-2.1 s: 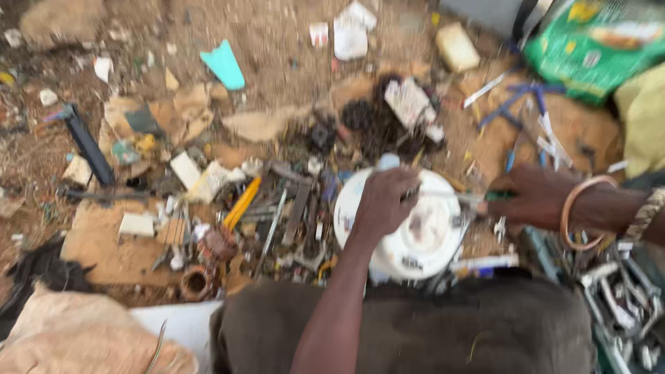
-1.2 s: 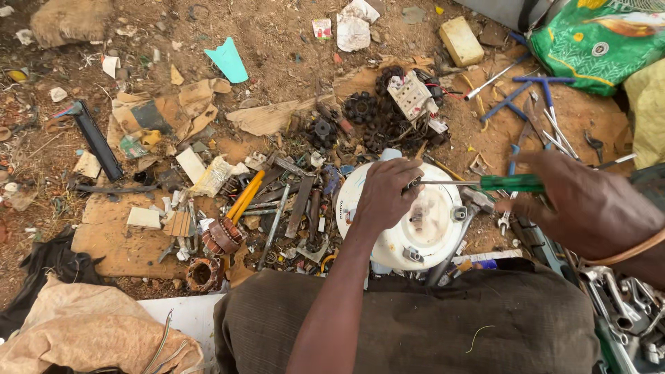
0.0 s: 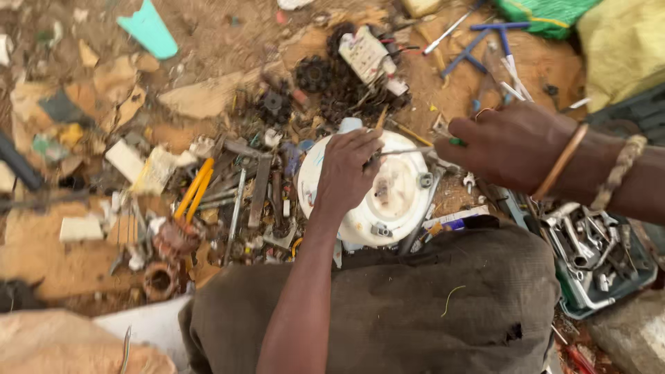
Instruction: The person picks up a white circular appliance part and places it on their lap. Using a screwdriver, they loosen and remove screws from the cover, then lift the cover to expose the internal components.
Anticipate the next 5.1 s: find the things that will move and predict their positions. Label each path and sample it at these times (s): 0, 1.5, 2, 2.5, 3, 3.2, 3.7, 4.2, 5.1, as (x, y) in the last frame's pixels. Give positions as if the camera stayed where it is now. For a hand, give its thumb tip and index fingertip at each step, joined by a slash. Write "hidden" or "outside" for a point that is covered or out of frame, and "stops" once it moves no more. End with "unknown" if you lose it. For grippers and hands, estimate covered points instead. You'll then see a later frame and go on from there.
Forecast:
green-handled screwdriver: (436, 146) (437, 161) (502, 222) (485, 229) (482, 213) (479, 202) (481, 202) (483, 206) (487, 197)
left hand: (383, 161)/(381, 143) (377, 162)/(380, 144) (370, 167)/(370, 150) (370, 168)/(369, 150) (371, 167)/(369, 150) (373, 167)/(373, 151) (374, 169)/(377, 150) (376, 174)/(378, 156) (383, 164)/(384, 144)
right hand: (471, 161)/(452, 141) (469, 179)/(445, 155) (509, 239)/(513, 222) (497, 247)/(498, 227) (496, 231)/(492, 213) (493, 212)/(487, 202) (517, 225)/(492, 201) (488, 210)/(487, 204) (494, 209)/(492, 200)

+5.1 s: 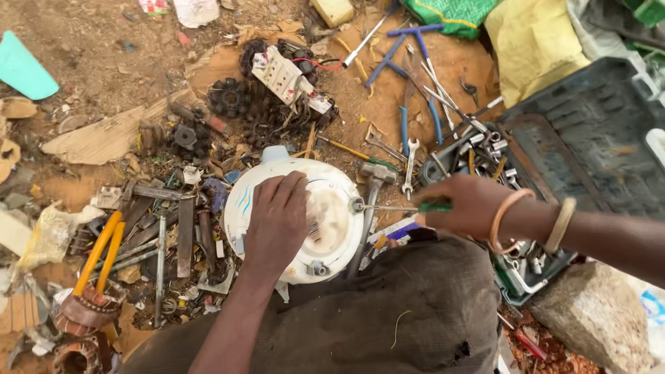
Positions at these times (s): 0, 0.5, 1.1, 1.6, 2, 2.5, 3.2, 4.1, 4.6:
green-handled screwdriver: (418, 209) (416, 207) (421, 204) (429, 211) (433, 217) (428, 206) (416, 206) (407, 216) (409, 216)
right hand: (425, 221)/(423, 211) (441, 228)/(423, 202) (435, 223)/(431, 206) (468, 234)/(449, 203) (447, 228)/(442, 212) (451, 220)/(447, 206) (439, 227)/(418, 199) (418, 220)/(415, 211) (416, 220)/(424, 230)

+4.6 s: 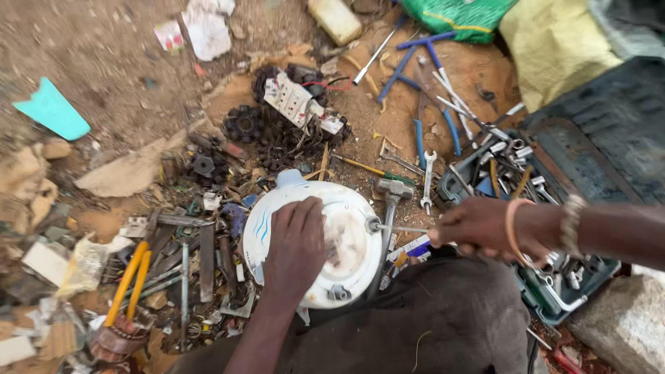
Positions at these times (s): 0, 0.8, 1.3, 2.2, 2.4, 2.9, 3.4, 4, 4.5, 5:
green-handled screwdriver: (430, 232) (445, 232) (439, 231) (439, 221) (442, 225) (443, 230) (446, 225) (448, 224) (449, 226) (458, 224)
stained white round cover: (341, 246) (341, 246) (341, 246) (341, 246) (341, 246) (341, 246) (341, 246) (341, 246) (348, 251) (358, 262)
left hand: (320, 225)/(318, 204) (321, 233)/(318, 207) (325, 224)/(321, 206) (324, 215)/(321, 196) (326, 218)/(321, 199) (325, 220)/(322, 200) (326, 224)/(323, 193) (328, 222)/(324, 197) (353, 225)/(335, 207) (352, 227)/(334, 211)
right hand: (437, 237)/(447, 245) (464, 255)/(458, 234) (453, 237)/(458, 230) (454, 235)/(448, 214) (454, 238)/(461, 234) (447, 237)/(455, 240) (460, 239)/(452, 218) (467, 243)/(452, 218) (481, 239)/(452, 219) (501, 227)/(461, 212)

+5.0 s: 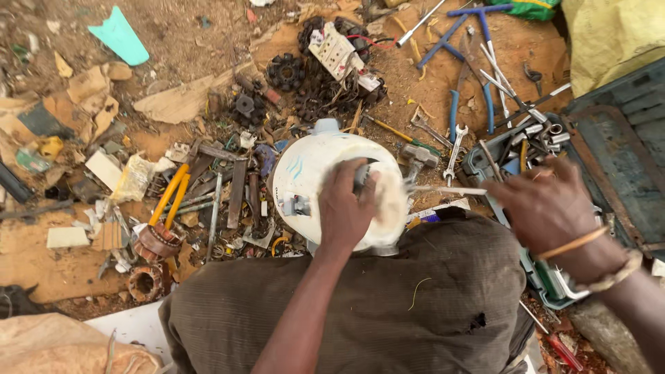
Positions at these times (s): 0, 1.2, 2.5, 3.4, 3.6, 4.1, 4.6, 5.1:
green-handled screwdriver: (478, 191) (463, 221) (431, 266) (435, 210) (436, 205) (434, 208) (437, 206) (432, 197)
stained white round cover: (376, 206) (330, 97) (383, 147) stops
left hand: (375, 179)/(360, 162) (249, 130)/(250, 125) (362, 237)/(341, 212) (355, 215)/(348, 202) (355, 215)/(347, 203) (351, 206)/(338, 185) (328, 198)/(315, 163) (324, 188)/(309, 155)
right hand: (520, 199)/(483, 180) (470, 229)/(458, 228) (439, 285)/(442, 264) (450, 222)/(448, 209) (450, 217)/(447, 203) (446, 215)/(440, 200) (443, 215)/(448, 204) (443, 208)/(445, 207)

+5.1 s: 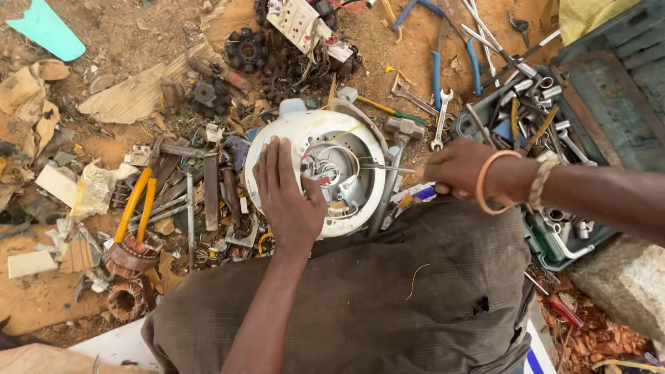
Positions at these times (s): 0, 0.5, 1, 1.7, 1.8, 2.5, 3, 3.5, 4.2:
green-handled screwdriver: (421, 171) (413, 166) (409, 164) (422, 167) (418, 171) (411, 170) (410, 177) (411, 170) (399, 162)
left hand: (303, 176)/(281, 142) (302, 175)/(280, 140) (303, 176)/(283, 142) (308, 173)/(283, 139) (304, 173)/(282, 139) (301, 175)/(281, 142) (297, 174)/(277, 139) (294, 172)/(274, 139) (344, 171)/(338, 163)
right hand: (433, 181)/(435, 180) (422, 179)/(430, 168) (428, 178)/(429, 160) (420, 178)/(428, 171) (425, 178)/(431, 172) (441, 183)/(442, 174) (432, 186)/(421, 173) (427, 180)/(424, 171) (381, 161)/(399, 147)

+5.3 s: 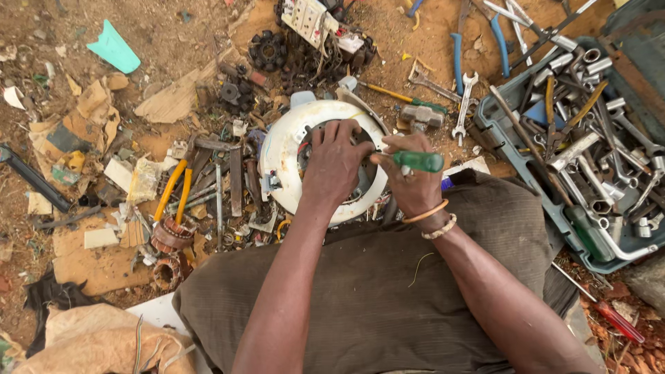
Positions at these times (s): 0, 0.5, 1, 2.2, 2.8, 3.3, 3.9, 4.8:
green-handled screwdriver: (396, 158) (402, 144) (401, 148) (400, 157) (418, 156) (470, 180) (462, 183) (461, 175)
left hand: (354, 162)/(370, 150) (373, 153)/(380, 149) (358, 152)/(372, 143) (351, 149)/(363, 147) (353, 149)/(366, 149) (361, 157)/(354, 163) (367, 156)/(359, 162) (374, 158)/(370, 155)
right hand: (376, 159)/(391, 136) (415, 156)/(429, 131) (461, 119)/(429, 140) (431, 165)/(410, 156) (450, 177)/(436, 163) (507, 199)/(506, 190) (497, 198)/(496, 188) (502, 188)/(503, 183)

